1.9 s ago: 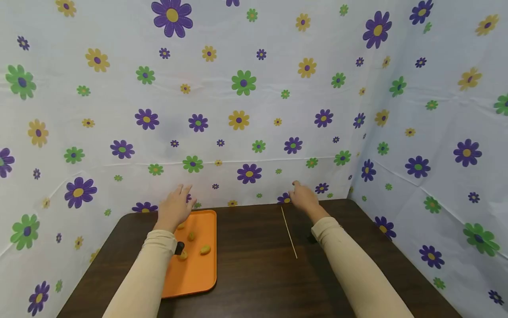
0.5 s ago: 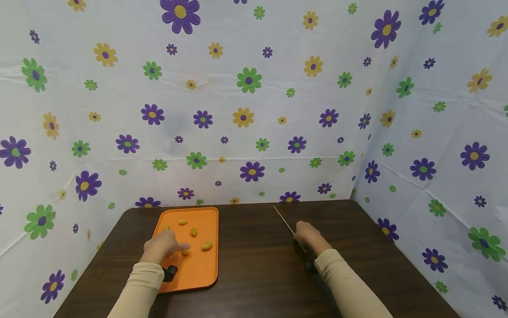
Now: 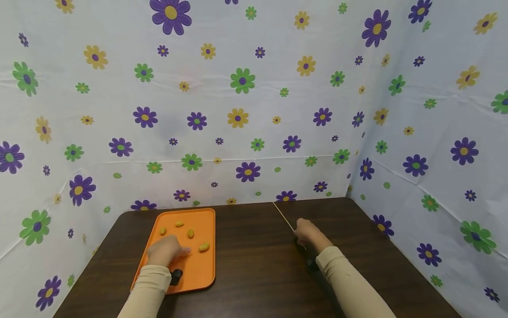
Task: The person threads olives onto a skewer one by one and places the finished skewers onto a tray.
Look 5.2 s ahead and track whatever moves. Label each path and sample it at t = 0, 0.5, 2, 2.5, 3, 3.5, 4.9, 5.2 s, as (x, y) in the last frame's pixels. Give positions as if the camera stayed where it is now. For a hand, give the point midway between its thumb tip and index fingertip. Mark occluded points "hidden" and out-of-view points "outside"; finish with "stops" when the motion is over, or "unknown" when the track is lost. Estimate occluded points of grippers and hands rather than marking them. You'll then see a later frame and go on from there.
thin wooden skewer: (289, 224) (287, 223) (282, 209) (274, 205) (267, 203) (261, 203) (252, 202) (250, 202)
green olive: hidden hidden (194, 225) (200, 219) (202, 211) (206, 208) (212, 205) (212, 206)
left hand: (182, 257) (176, 253) (192, 229) (197, 223) (199, 215) (202, 212) (210, 208) (210, 208)
right hand: (297, 235) (297, 234) (304, 212) (302, 208) (299, 205) (295, 203) (284, 200) (281, 200)

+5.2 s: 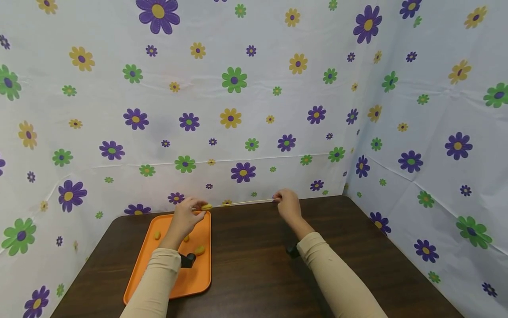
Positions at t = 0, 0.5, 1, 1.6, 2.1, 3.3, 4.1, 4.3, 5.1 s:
right hand: (277, 200) (272, 201) (271, 203) (269, 205) (269, 206) (268, 210) (269, 209) (268, 209) (263, 210)

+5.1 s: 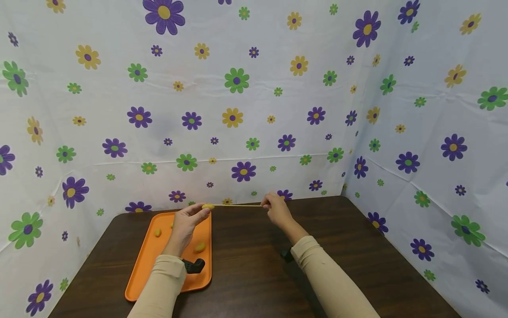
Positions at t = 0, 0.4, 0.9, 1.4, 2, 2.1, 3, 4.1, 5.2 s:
thin wooden skewer: (238, 206) (238, 206) (237, 206) (235, 206) (231, 205) (231, 204) (229, 205) (225, 205) (222, 206)
right hand: (264, 208) (266, 208) (265, 207) (263, 207) (257, 209) (257, 209) (257, 207) (254, 207) (252, 209)

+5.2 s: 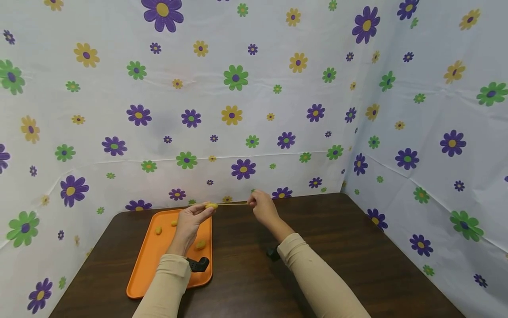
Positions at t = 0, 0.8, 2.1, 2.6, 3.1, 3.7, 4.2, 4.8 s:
thin wooden skewer: (222, 204) (220, 204) (219, 205) (217, 205) (215, 205) (213, 206) (210, 206) (206, 206)
green olive: (212, 206) (214, 206) (220, 207) (221, 207) (224, 208) stops
left hand: (210, 207) (212, 207) (218, 208) (219, 208) (223, 209) stops
right hand: (252, 206) (251, 206) (250, 207) (248, 208) (247, 208) (246, 208) (242, 209) (238, 209)

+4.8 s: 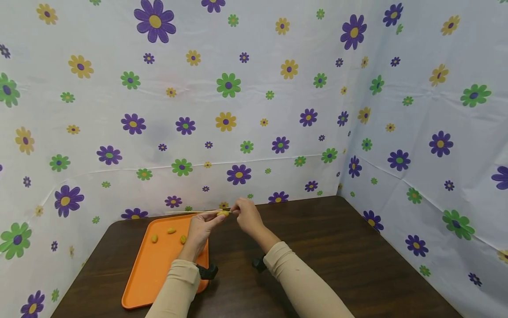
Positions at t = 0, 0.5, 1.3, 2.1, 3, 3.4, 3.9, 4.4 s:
thin wooden skewer: (202, 211) (203, 214) (203, 210) (216, 210) (222, 215) (226, 221) stops
green olive: (223, 214) (223, 216) (219, 215) (232, 213) (240, 218) (245, 222) stops
green olive: (197, 251) (197, 251) (197, 251) (197, 251) (193, 234) (192, 229) stops
left hand: (221, 214) (221, 217) (216, 217) (196, 252) (193, 238) (193, 232) stops
right hand: (233, 214) (233, 216) (229, 215) (242, 214) (250, 218) (255, 220) stops

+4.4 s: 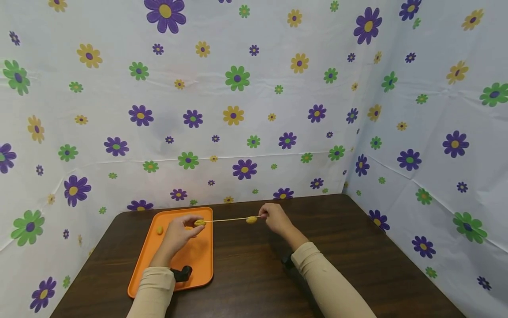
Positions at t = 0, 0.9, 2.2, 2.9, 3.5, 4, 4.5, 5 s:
thin wooden skewer: (233, 219) (229, 216) (227, 219) (225, 218) (224, 219) (223, 219) stops
green olive: (251, 220) (248, 219) (246, 222) (244, 221) (243, 222) (242, 222) stops
left hand: (201, 225) (199, 218) (203, 220) (205, 220) (206, 222) (208, 222) stops
right hand: (262, 218) (258, 218) (257, 220) (255, 221) (254, 221) (253, 222) stops

